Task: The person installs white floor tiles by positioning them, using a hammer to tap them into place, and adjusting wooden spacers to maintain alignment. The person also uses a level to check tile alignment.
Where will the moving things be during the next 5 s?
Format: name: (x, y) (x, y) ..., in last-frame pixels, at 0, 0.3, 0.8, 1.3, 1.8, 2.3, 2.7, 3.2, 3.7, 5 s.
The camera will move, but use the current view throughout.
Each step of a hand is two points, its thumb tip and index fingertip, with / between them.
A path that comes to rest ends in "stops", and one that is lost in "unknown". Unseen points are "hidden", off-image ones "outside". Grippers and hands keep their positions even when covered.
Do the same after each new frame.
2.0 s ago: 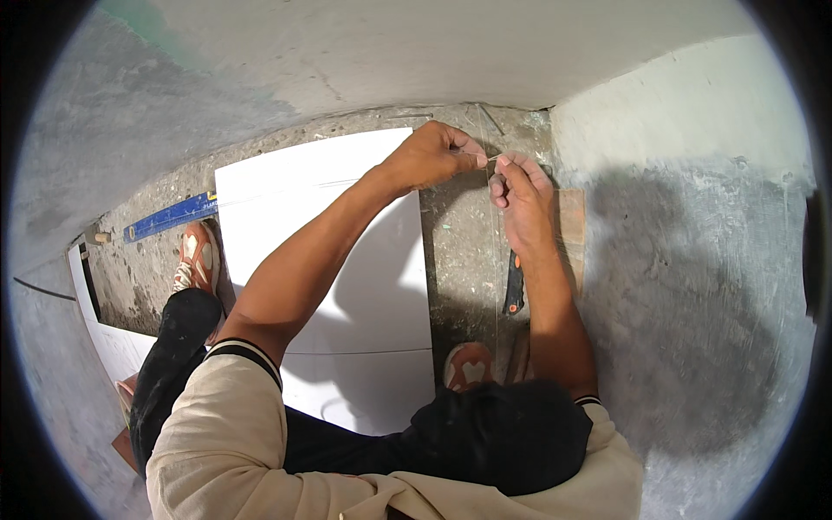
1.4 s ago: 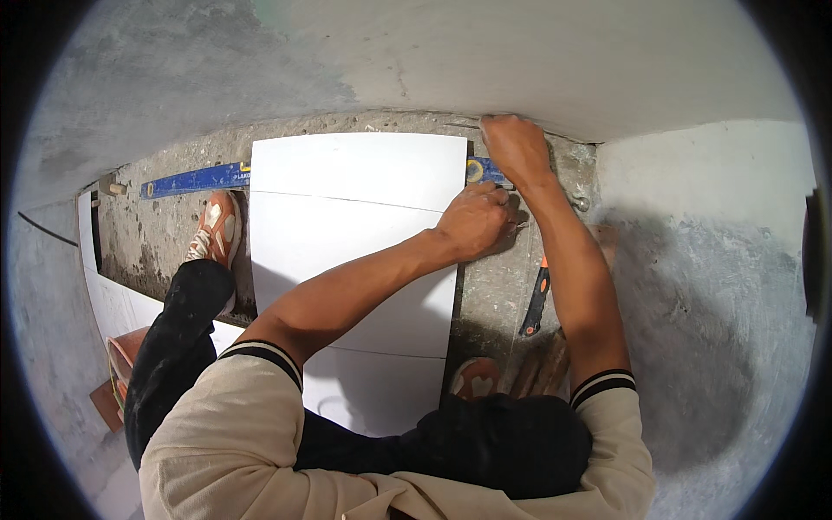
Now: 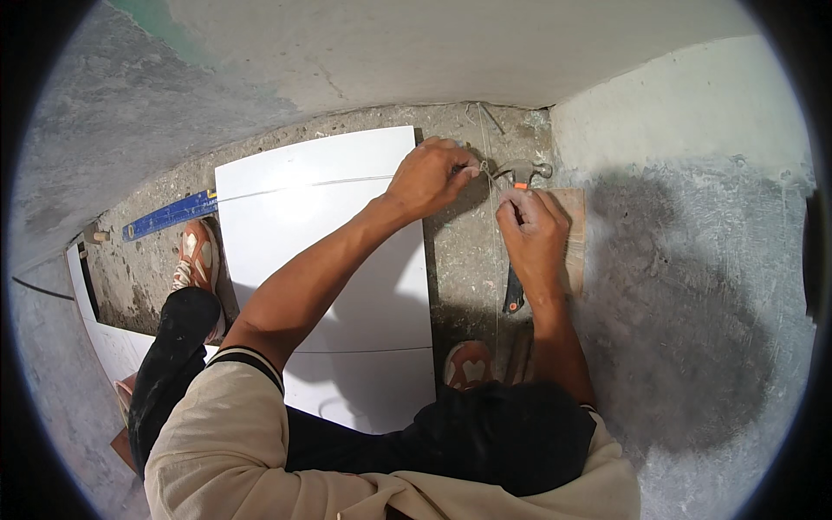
thin white guide string: (331, 182) (332, 182) (329, 174) (325, 174) (329, 171) (330, 173) (330, 171) (325, 170) (322, 170) (318, 160)
small metal nail: (495, 185) (495, 178) (500, 169) (515, 164) (511, 164) (512, 166) (510, 163) (521, 161) (494, 160) (494, 164)
left hand: (472, 171)/(470, 164) (479, 175)/(476, 166) (494, 166)/(491, 159) (511, 167)/(510, 161) (500, 168)/(498, 161) (497, 157)/(499, 141) (500, 195)/(498, 156) (522, 187)/(522, 161) (481, 155)/(489, 160) (469, 138)/(482, 148)
right hand: (510, 202)/(509, 195) (506, 192)/(507, 184) (510, 177)/(511, 169) (521, 172)/(526, 169) (519, 168)/(524, 169) (525, 166)/(528, 169) (521, 162)/(524, 165) (529, 153)/(530, 159) (506, 162)/(506, 153) (504, 167)/(505, 151)

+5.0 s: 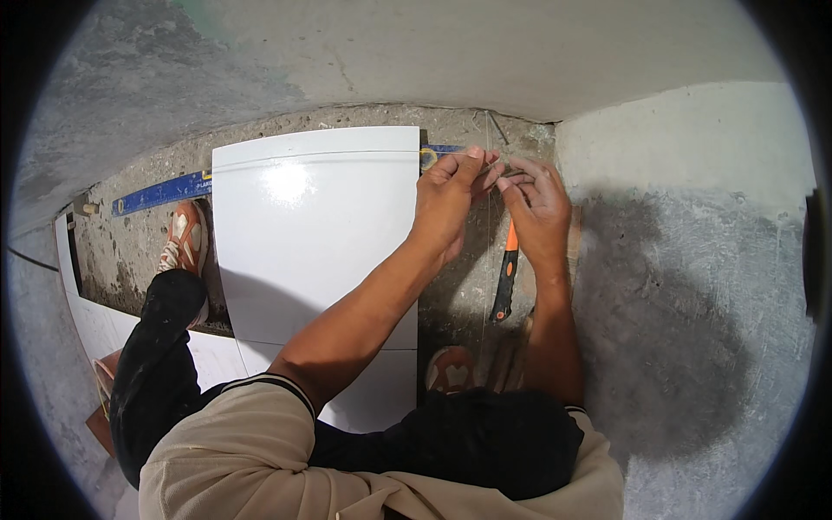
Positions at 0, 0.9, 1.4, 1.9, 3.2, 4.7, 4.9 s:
claw hammer with orange and black handle: (511, 244) (511, 244) (511, 244) (511, 244) (518, 245) (590, 230) (590, 229)
thin white guide string: (322, 152) (322, 165) (324, 169) (324, 174) (331, 142) (318, 138) (317, 135)
small metal nail: (498, 174) (484, 195) (503, 187) (502, 182) (496, 136) (529, 141) (530, 135)
left hand: (477, 146)/(488, 156) (479, 160)/(487, 161) (492, 194)/(490, 174) (496, 187)/(502, 166) (497, 143)/(489, 134) (536, 176)/(518, 136) (539, 174)/(518, 136)
right hand: (508, 178)/(510, 162) (498, 194)/(495, 176) (512, 182)/(511, 168) (511, 183)/(511, 173) (502, 259)/(513, 255) (557, 244)/(575, 235) (557, 244)/(576, 234)

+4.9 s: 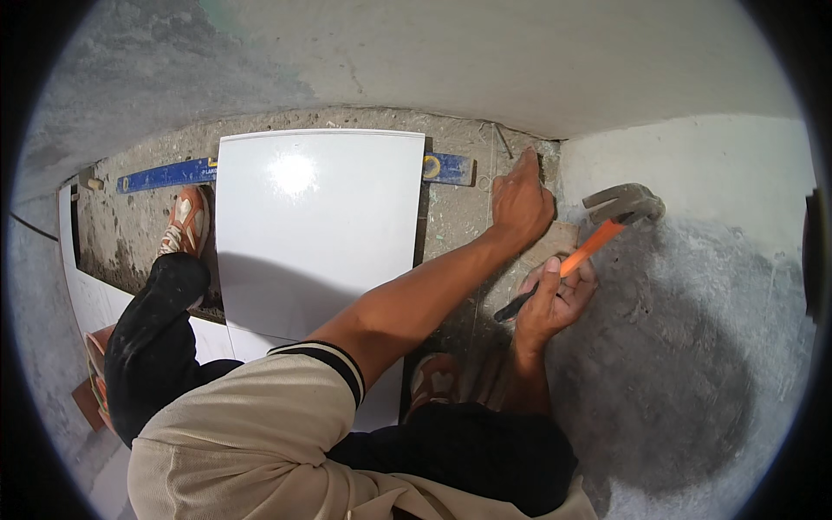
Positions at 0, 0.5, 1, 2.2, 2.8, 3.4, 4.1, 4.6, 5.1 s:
claw hammer with orange and black handle: (585, 251) (573, 231) (566, 225) (559, 218) (558, 214) (585, 219) (579, 216) (583, 220) (568, 216)
small metal nail: (536, 151) (545, 147) (551, 147) (554, 151) stops
left hand: (542, 190)/(524, 150) (547, 198)/(534, 147) stops
right hand: (552, 263)/(572, 254) (555, 249)/(552, 230) (550, 244)/(549, 226) (550, 234)/(542, 224) (551, 226)/(541, 229) (564, 236)/(562, 222) (565, 229)/(555, 229) (566, 234)/(556, 233) (559, 227)/(550, 230)

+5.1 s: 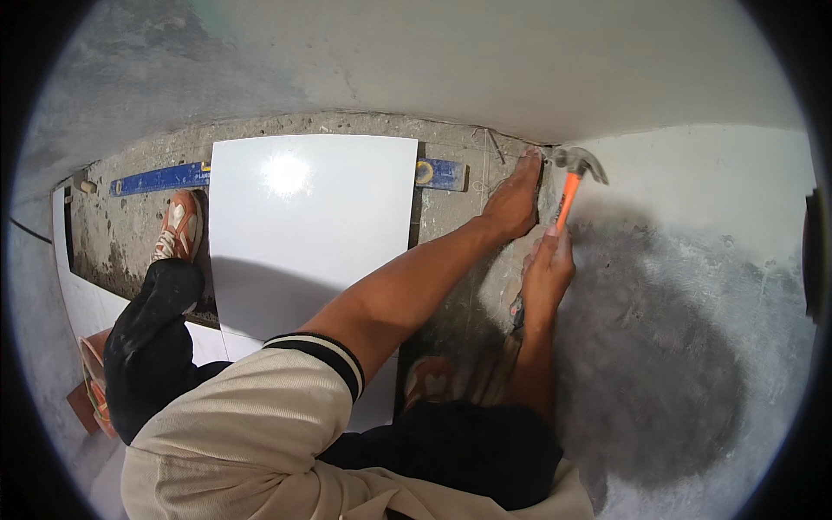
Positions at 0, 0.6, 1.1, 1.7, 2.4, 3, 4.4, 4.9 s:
claw hammer with orange and black handle: (562, 218) (561, 216) (569, 214) (560, 216) (559, 220) (590, 218) (557, 219) (570, 216)
right hand: (552, 229)/(543, 231) (556, 224)/(553, 222) (557, 226)/(548, 223) (552, 227)/(543, 227) (555, 234)/(550, 231) (563, 228)/(561, 225) (555, 225)/(547, 225) (562, 228)/(553, 226)

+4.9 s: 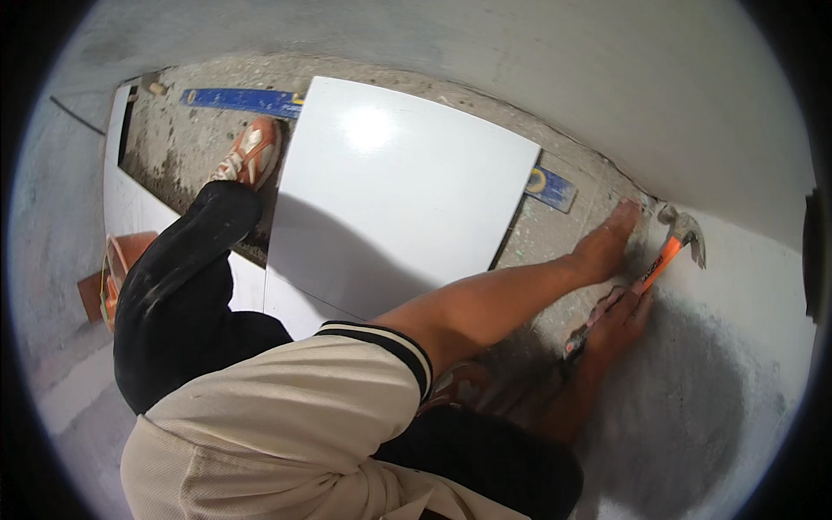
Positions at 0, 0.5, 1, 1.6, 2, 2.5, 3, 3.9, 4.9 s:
claw hammer with orange and black handle: (650, 274) (665, 292) (653, 293) (586, 322) (587, 322) (588, 321) (586, 318) (568, 308) (558, 313)
left hand: (619, 244)/(632, 201) (607, 241)/(631, 199) (609, 245)/(632, 199) (615, 241)/(630, 194) (615, 242)/(634, 197) (612, 243)/(632, 200) (619, 238)/(635, 199) (285, 161)/(290, 155) (287, 151)/(296, 139)
right hand: (640, 284)/(630, 277) (645, 287)/(633, 281) (640, 301)/(638, 285) (574, 330)/(571, 321) (575, 328)/(576, 316) (577, 326)/(579, 314) (572, 325)/(576, 314) (555, 316)/(560, 313) (547, 330)/(540, 329)

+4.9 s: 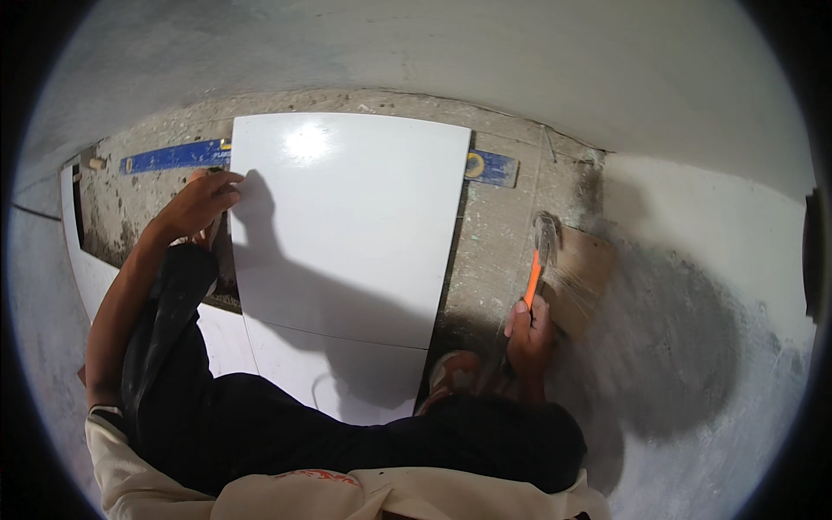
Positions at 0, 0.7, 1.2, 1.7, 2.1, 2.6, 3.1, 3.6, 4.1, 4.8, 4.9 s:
claw hammer with orange and black handle: (532, 286) (428, 261) (348, 294) (334, 334) (330, 330) stops
left hand: (232, 195)/(238, 180) (306, 197)/(329, 217) (316, 266)/(317, 265) (288, 299)/(286, 295) (286, 295)/(284, 293) stops
right hand: (524, 305)/(518, 306) (443, 293)/(456, 270) (600, 209)/(607, 194) (599, 164)/(601, 149) (591, 157)/(592, 156) (593, 159)/(595, 157) (591, 160)/(593, 154) (591, 160)/(599, 158) (599, 159)/(598, 155) (597, 160)/(599, 152) (608, 165)/(610, 157)

